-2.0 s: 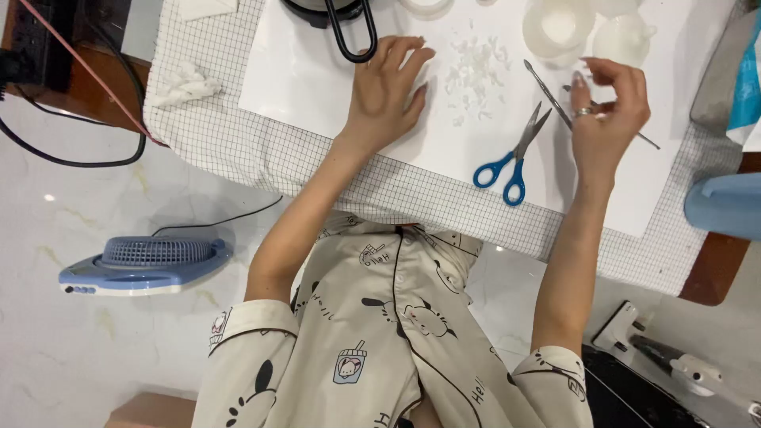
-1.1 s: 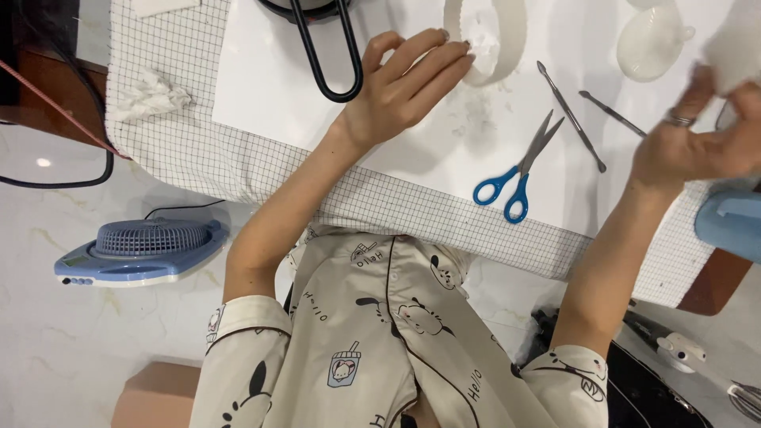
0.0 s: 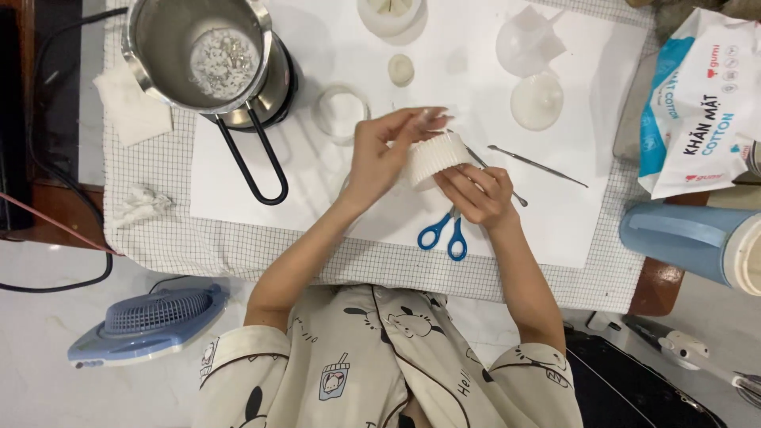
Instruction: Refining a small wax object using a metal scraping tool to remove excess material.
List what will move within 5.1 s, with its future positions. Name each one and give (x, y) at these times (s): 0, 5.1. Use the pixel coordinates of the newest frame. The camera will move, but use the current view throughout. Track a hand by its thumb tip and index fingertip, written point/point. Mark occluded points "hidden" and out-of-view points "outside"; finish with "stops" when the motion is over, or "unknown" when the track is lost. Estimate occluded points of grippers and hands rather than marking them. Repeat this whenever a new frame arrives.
ribbed white silicone cup mold: (436, 160) (464, 16)
left hand: (420, 113)/(440, 105) (382, 120)/(394, 135)
right hand: (440, 170)/(443, 179) outside

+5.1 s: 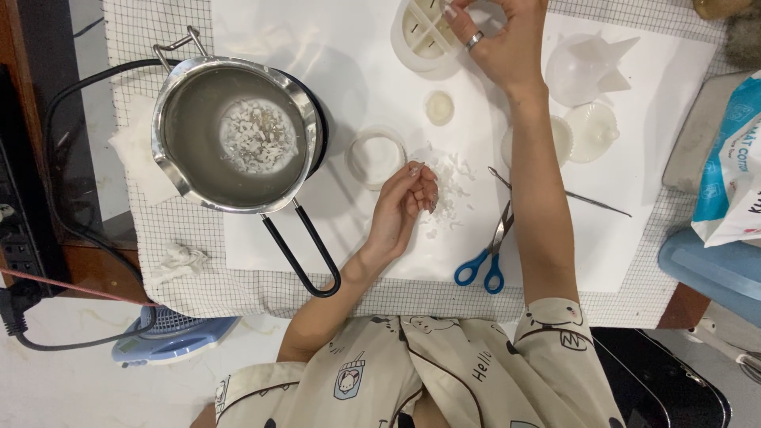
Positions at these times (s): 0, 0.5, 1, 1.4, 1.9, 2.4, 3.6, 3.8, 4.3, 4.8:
right hand: (447, 2)/(455, 9) (447, 10)/(454, 18) (446, 5)/(453, 18) (448, 2)/(454, 18) (443, 7)/(451, 18) outside/(464, 4) unknown

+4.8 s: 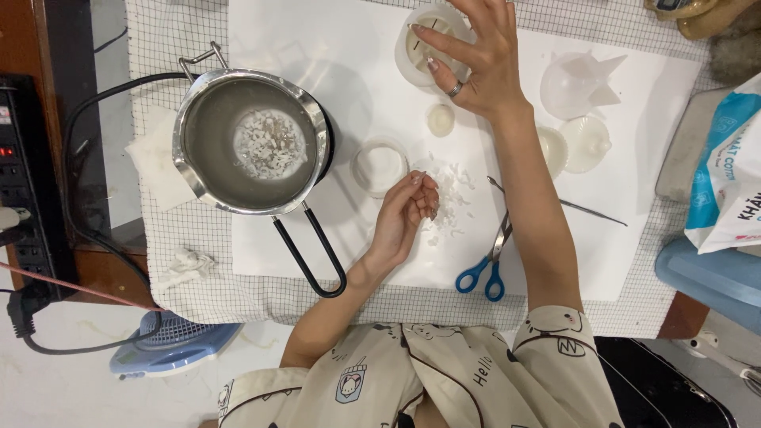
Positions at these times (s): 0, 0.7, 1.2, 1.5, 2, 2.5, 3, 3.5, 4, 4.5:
metal scraping tool: (497, 185) (497, 185) (497, 185) (497, 185) (517, 187) (522, 187) (520, 190) (546, 191) (591, 233) (550, 246)
white wax piece: hidden hidden (337, 196) (386, 222) (441, 196) (437, 187) (437, 195) (440, 186) (537, 297) (537, 306)
left hand: (419, 175)/(431, 190) (415, 181)/(417, 221) (383, 231)/(382, 220) (387, 232)/(393, 225) (450, 190)/(461, 186) (454, 193)/(447, 156) (453, 200)/(457, 168) (433, 188)/(464, 169) (584, 352)/(586, 256) (569, 325)/(594, 274)
right hand: (431, 52)/(417, 32) (500, 130)/(478, 128) (561, 194)/(558, 194) (571, 188)/(586, 193) (535, 216)/(553, 218) (498, 197)/(515, 196) (499, 194)/(511, 196) (541, 193)/(533, 197) (621, 325)/(611, 295) (576, 314)/(566, 285)

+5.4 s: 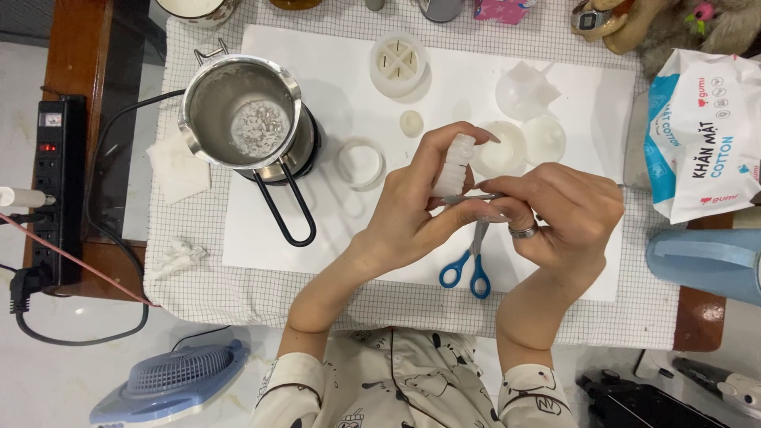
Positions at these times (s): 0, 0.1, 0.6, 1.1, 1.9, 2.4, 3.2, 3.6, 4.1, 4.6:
metal scraping tool: (490, 197) (497, 187) (493, 192) (490, 197) (524, 179) (524, 194) (529, 187) (524, 184) (540, 175) (528, 131)
white wax piece: (453, 166) (452, 159) (453, 161) (445, 169) (445, 142) (442, 149) (465, 186) (469, 160) (487, 158) (489, 147)
left hand: (495, 205)/(478, 136) (491, 200)/(473, 116) (489, 215)/(480, 119) (480, 194)/(462, 143) (433, 145)/(463, 133) (430, 152)/(460, 124) (468, 204)/(460, 178) (454, 150)/(444, 183) (475, 161)/(472, 183) (494, 176)/(464, 145)
right hand: (510, 189)/(488, 185) (513, 193)/(497, 179) (504, 195)/(499, 182) (502, 203)/(500, 183) (541, 185)/(527, 170) (519, 192)/(522, 181) (492, 201)/(491, 196) (477, 174)/(489, 176) (495, 180)/(501, 162) (496, 140)/(520, 166)

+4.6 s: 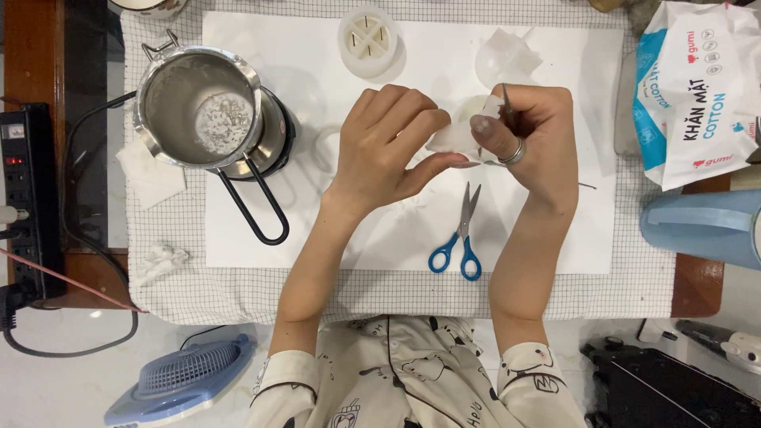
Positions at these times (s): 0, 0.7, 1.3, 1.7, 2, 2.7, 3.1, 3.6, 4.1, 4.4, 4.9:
metal scraping tool: (507, 105) (481, 131) (472, 167) (484, 156) (474, 145) (483, 127) (484, 135) (485, 146) (487, 158) (473, 186) (454, 196)
white wax piece: (465, 126) (430, 135) (436, 139) (396, 121) (427, 126) (444, 148) (398, 132) (446, 153) (409, 166) (407, 184) (413, 189)
left hand: (470, 157)/(437, 126) (412, 129)/(419, 148) (401, 96)/(397, 163) (366, 81)/(423, 97) (460, 128)/(457, 97) (448, 152)/(458, 97) (406, 97)/(445, 82) (469, 177)/(471, 125) (450, 182)/(437, 143) (434, 207)/(425, 172) (444, 218)/(461, 162)
right hand: (471, 117)/(501, 144) (438, 118)/(441, 142) (427, 140)/(433, 124) (408, 170)/(428, 117) (481, 124)/(479, 143) (456, 127)/(462, 153) (490, 130)/(462, 142) (483, 153)/(479, 174) (505, 171)/(499, 154) (473, 186)/(477, 141) (474, 196)/(447, 184)

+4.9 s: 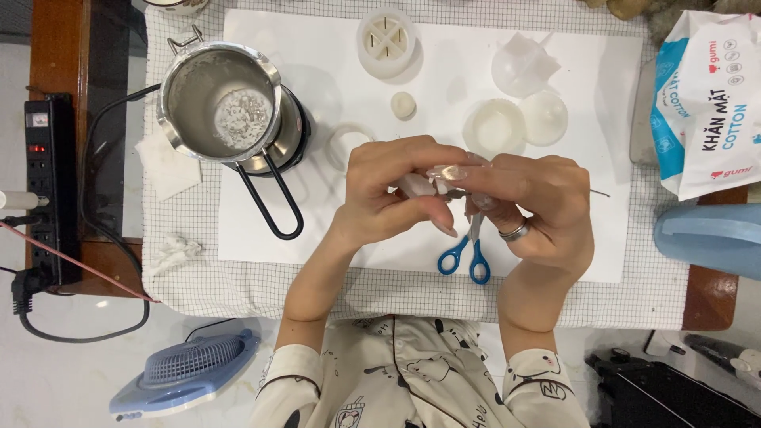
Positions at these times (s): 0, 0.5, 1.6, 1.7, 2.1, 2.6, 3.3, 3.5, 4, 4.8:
metal scraping tool: (466, 194) (476, 203) (471, 210) (472, 213) (473, 205) (477, 199) (464, 218) (462, 217) (465, 232) (466, 218)
white wax piece: (426, 184) (455, 187) (438, 198) (442, 204) (434, 201) (429, 185) (433, 207) (430, 206) (433, 231) (438, 204)
left hand: (457, 214)/(475, 159) (463, 196)/(473, 153) (449, 214)/(432, 179) (465, 239)/(437, 182) (471, 224)/(442, 180) (430, 183)/(436, 186) (461, 252)/(445, 199) (457, 245)/(454, 187) (475, 256)/(430, 220) (467, 240)/(436, 196)
right hand: (486, 194)/(460, 182) (489, 199)/(469, 170) (469, 213)/(458, 176) (474, 210)/(462, 177) (484, 199)/(463, 183) (493, 187)/(476, 173) (473, 223)/(451, 190) (468, 221)/(459, 172) (483, 234)/(454, 196) (490, 225)/(460, 179)

